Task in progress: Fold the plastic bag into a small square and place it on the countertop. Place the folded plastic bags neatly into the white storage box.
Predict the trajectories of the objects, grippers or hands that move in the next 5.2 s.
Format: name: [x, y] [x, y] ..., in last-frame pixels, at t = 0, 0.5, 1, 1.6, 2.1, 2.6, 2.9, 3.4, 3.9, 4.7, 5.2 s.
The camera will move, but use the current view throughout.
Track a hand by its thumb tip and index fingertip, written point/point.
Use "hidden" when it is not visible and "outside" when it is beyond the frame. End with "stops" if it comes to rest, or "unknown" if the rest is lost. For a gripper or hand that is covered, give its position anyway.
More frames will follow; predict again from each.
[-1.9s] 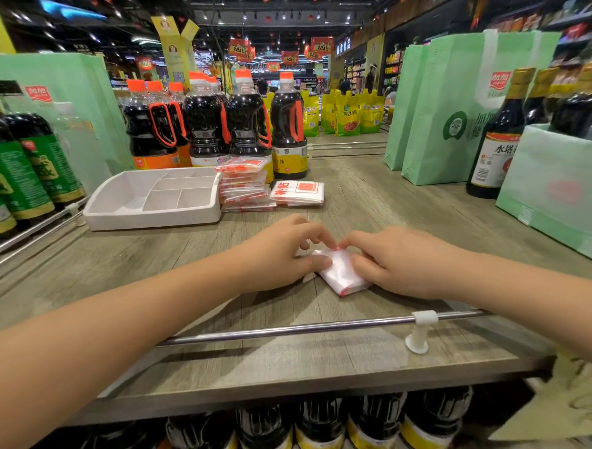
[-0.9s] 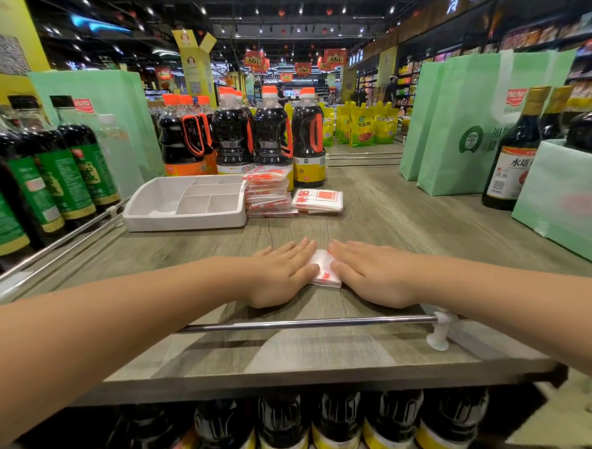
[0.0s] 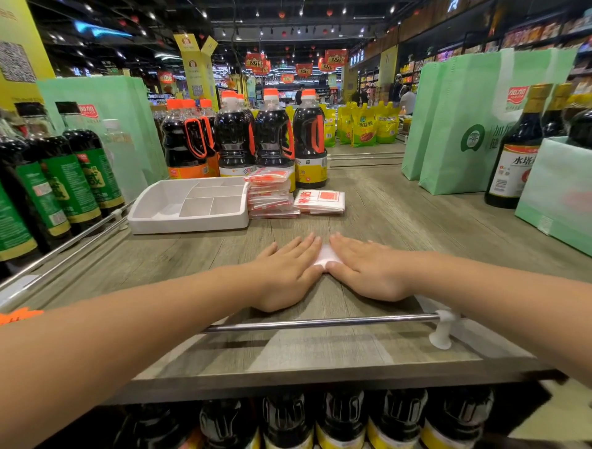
folded white plastic bag with red print: [327, 256] [333, 264] [330, 266] [326, 263] [329, 267] [330, 270] [325, 263] [325, 263] [323, 233] [316, 189] [320, 190]
left hand: [324, 264]/[322, 237] [322, 255]/[323, 247] [327, 276]/[327, 245] [314, 258]/[325, 243] [325, 270]/[325, 242] [326, 282]/[324, 250] [321, 263]/[321, 243] [313, 262]/[315, 244] [314, 237]/[311, 219] [307, 191]/[309, 180] [314, 200]/[316, 182]
right hand: [327, 264]/[328, 236] [336, 256]/[339, 258] [337, 271]/[330, 244] [330, 275]/[340, 273] [333, 271]/[328, 245] [336, 278]/[330, 247] [333, 267]/[328, 242] [339, 273]/[338, 248] [332, 246]/[330, 221] [327, 189]/[329, 187] [334, 178]/[348, 183]

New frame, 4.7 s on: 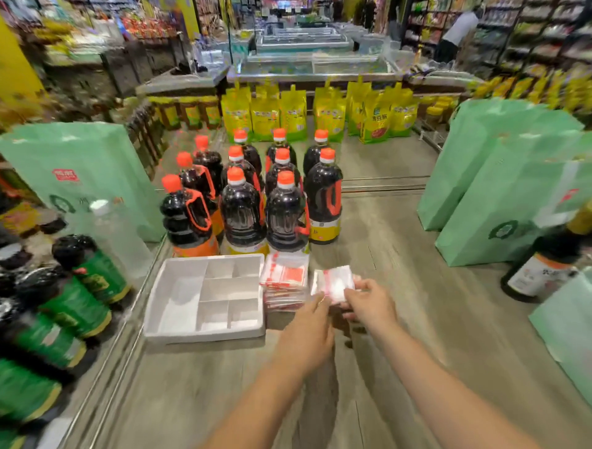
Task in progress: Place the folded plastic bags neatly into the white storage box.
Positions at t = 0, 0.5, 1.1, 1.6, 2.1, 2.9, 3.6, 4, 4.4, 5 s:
folded white plastic bag with red print: [285, 270] [285, 270] [285, 270] [288, 269] [281, 269] [172, 305] [172, 302] [176, 308] [173, 305] [174, 289]
left hand: [331, 321]/[330, 292] [335, 316]/[336, 284] [297, 286]/[298, 280] [275, 271]/[264, 266] [265, 273]/[258, 269] [156, 303]/[148, 301] [160, 327]/[163, 313] [167, 345]/[171, 332] [162, 329]/[169, 310] [166, 313]/[176, 284]
right hand: [347, 295]/[349, 292] [356, 290]/[369, 289] [327, 276]/[326, 271] [295, 273]/[307, 269] [290, 277]/[295, 265] [182, 303]/[189, 290] [184, 324]/[180, 298] [197, 349]/[191, 324] [185, 333]/[183, 301] [196, 316]/[189, 289]

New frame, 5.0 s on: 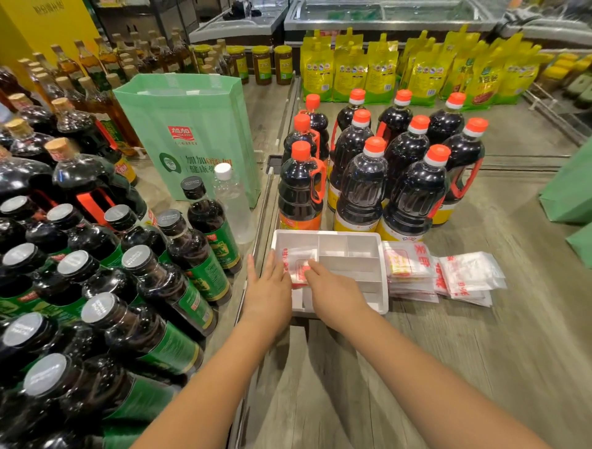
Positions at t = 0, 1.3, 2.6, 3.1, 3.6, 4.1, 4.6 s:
folded white plastic bag with red print: [472, 273] [483, 276] [298, 274] [297, 264] [298, 256] stops
folded white plastic bag with red print: [299, 266] [329, 269] hidden hidden hidden hidden hidden
left hand: [288, 287]/[292, 259] [477, 285]/[470, 275] [286, 288]/[285, 285] [289, 291]/[289, 283] [287, 282]/[295, 256] [392, 269]/[391, 258] [405, 271]/[395, 259]
right hand: [319, 295]/[307, 266] [504, 279]/[498, 286] [313, 276]/[312, 260] [319, 292]/[313, 256] [310, 291]/[307, 256] [432, 258]/[437, 259] [431, 272]/[435, 277]

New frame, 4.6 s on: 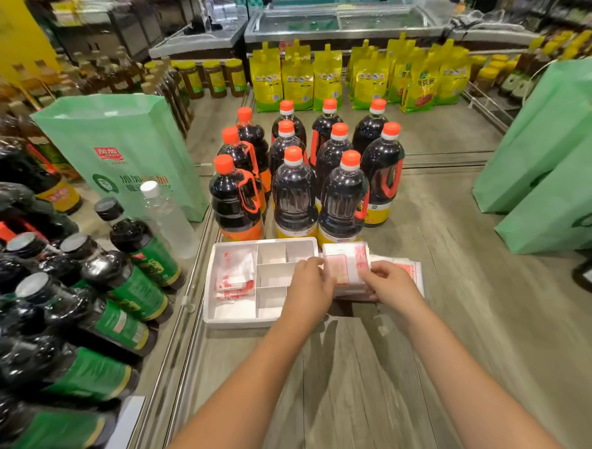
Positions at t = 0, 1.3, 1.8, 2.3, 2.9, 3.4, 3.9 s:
folded white plastic bag with red print: [345, 263] [239, 269] [236, 270] [234, 268] [234, 268] hidden hidden
folded white plastic bag with red QR code: hidden [337, 268] [337, 268] [337, 268] [348, 270] [273, 261] [232, 264]
left hand: [332, 273]/[325, 262] [220, 300]/[226, 272] [220, 282]/[231, 264] [318, 286]/[320, 277] [334, 285]/[325, 269] [253, 272]/[247, 260] [225, 284]/[222, 267]
right hand: [359, 271]/[363, 276] [254, 292]/[251, 262] [249, 284]/[245, 260] [348, 270]/[362, 267] [362, 272]/[367, 272] [283, 267]/[289, 251] [234, 279]/[246, 260]

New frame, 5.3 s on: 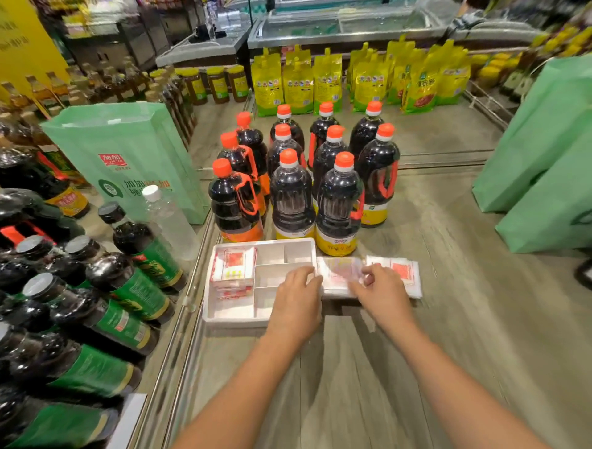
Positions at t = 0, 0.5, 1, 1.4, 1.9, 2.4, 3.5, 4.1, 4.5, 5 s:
folded white plastic bag with red and yellow print: [339, 273] [336, 272] [319, 255] [238, 263] [242, 263] [239, 262] [227, 261] stops
folded white plastic bag with red characters and QR code: [396, 274] [396, 274] [396, 274] [396, 274] [396, 274] [396, 274] [395, 277] [315, 260] [283, 260] [285, 271]
left hand: [310, 303]/[316, 284] [317, 298]/[321, 285] [309, 272]/[304, 252] [232, 285]/[218, 266] [223, 285]/[225, 264] [231, 284]/[232, 255] [382, 274]/[372, 255] [293, 259]/[287, 252] [258, 258]/[256, 248] [263, 270]/[262, 258]
right hand: [351, 283]/[361, 276] [346, 281]/[354, 282] [331, 260]/[332, 261] [241, 270]/[248, 255] [245, 287]/[252, 261] [256, 281]/[262, 257] [418, 281]/[424, 279] [335, 258]/[340, 254] [300, 252]/[306, 256] [308, 264]/[308, 258]

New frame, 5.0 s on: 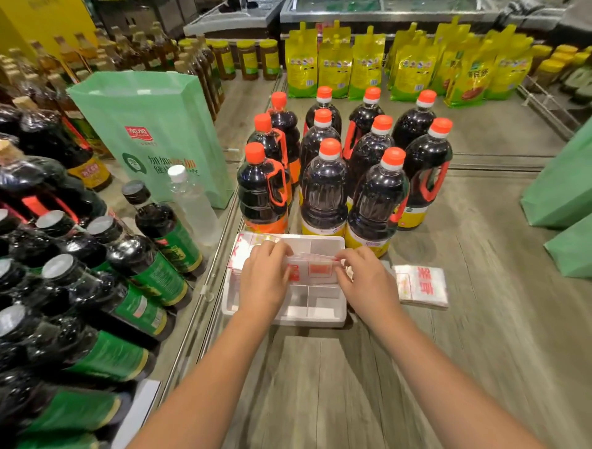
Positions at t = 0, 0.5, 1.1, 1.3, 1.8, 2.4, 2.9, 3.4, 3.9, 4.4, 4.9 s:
folded white plastic bag with red characters: [421, 283] [421, 283] [414, 283] [410, 283] [439, 296] [336, 275] [312, 266] [315, 272] [325, 272] [307, 273] [307, 273]
folded translucent white plastic bag: [365, 281] [365, 281] [365, 281] [365, 281] [365, 281] [365, 281] [365, 281] [365, 281] [365, 281] [372, 279] [388, 283]
left hand: [288, 268]/[288, 254] [304, 270]/[305, 251] [405, 291]/[407, 277] [405, 290]/[404, 280] [437, 294]/[429, 269] [320, 275]/[318, 259] [291, 261]/[293, 251] [288, 274]/[294, 266] [314, 279]/[318, 265] [353, 301]/[359, 289] [367, 283]/[360, 262]
right hand: [338, 267]/[338, 260] [363, 271]/[365, 258] [435, 287]/[449, 279] [427, 292]/[441, 285] [466, 306]/[469, 304] [360, 281]/[361, 273] [336, 267]/[335, 248] [340, 272]/[337, 263] [368, 278]/[365, 267] [377, 292]/[392, 286] [401, 294]/[402, 290]

